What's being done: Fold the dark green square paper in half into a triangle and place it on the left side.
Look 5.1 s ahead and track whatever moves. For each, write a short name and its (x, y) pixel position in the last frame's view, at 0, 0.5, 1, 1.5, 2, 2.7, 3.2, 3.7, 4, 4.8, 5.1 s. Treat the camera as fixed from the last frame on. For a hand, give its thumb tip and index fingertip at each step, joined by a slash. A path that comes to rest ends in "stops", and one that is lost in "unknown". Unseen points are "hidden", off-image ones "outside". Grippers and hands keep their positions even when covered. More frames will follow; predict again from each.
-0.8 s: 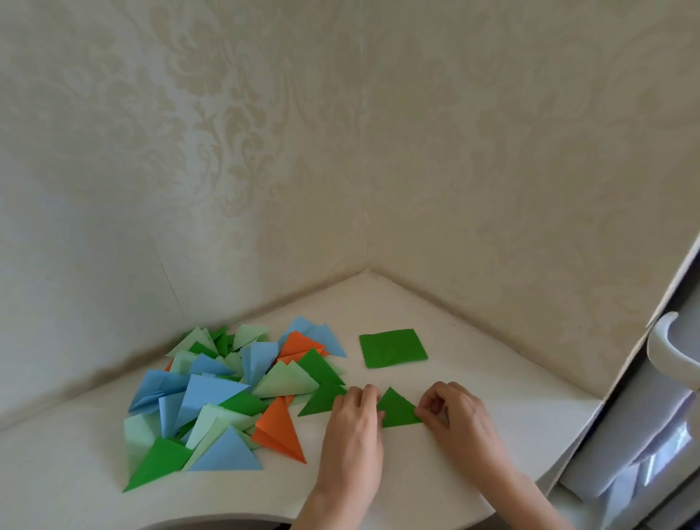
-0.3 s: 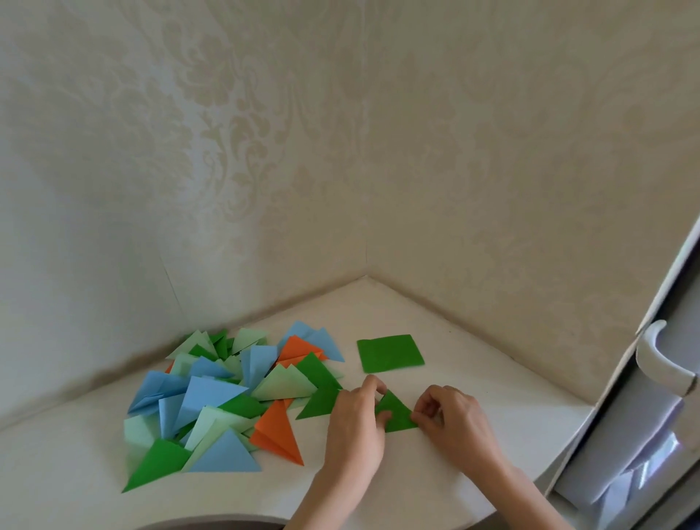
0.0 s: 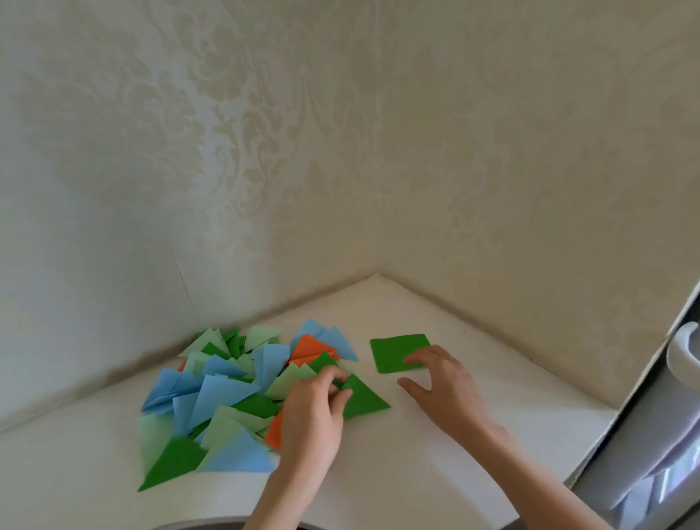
dark green folded paper triangle: (360, 398) (343, 400) (330, 400) stops
dark green square paper: (398, 352) (398, 356) (424, 379) (435, 388) (433, 392) (423, 396) (433, 404) (430, 402) (432, 405) (432, 423) (419, 425)
left hand: (350, 387)/(349, 380) (334, 391)/(332, 371) (402, 404)/(411, 384) (419, 412)/(420, 393) (415, 415)/(412, 389) (389, 417)/(410, 398) (414, 414)/(417, 415) (424, 407)/(416, 393) (406, 409)/(408, 395) (459, 451)/(414, 437) (392, 439)/(400, 435)
right hand: (400, 376)/(404, 359) (380, 366)/(390, 348) (423, 408)/(427, 409) (423, 414)/(428, 418) (427, 419)/(429, 405) (435, 409)/(435, 417) (431, 445)/(437, 432) (430, 426)/(450, 430) (438, 423)/(440, 389) (445, 400)/(451, 425) (415, 443)/(423, 424)

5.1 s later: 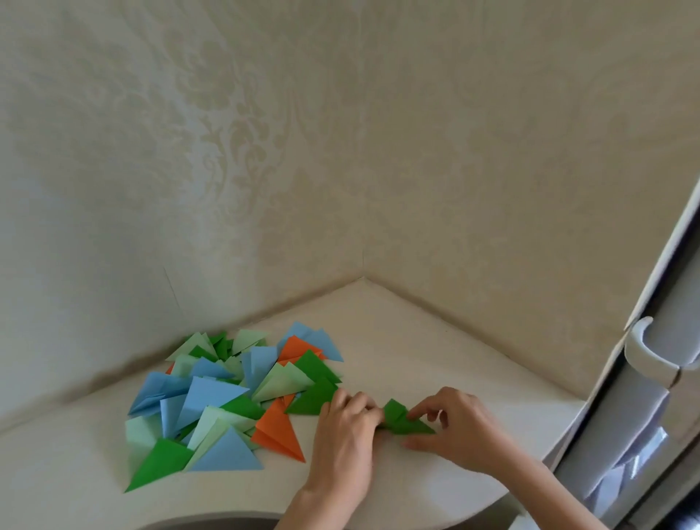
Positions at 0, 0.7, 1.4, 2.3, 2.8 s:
dark green square paper: (401, 420) (386, 417) (391, 420) (322, 400) (319, 400)
left hand: (376, 434)/(383, 430) (379, 420)/(368, 415) (385, 408)/(375, 394) (312, 388)/(305, 384) (308, 386)/(314, 369)
right hand: (397, 436)/(405, 418) (391, 422)/(414, 424) (413, 430)/(420, 429) (337, 395)/(349, 398) (348, 393)/(337, 367)

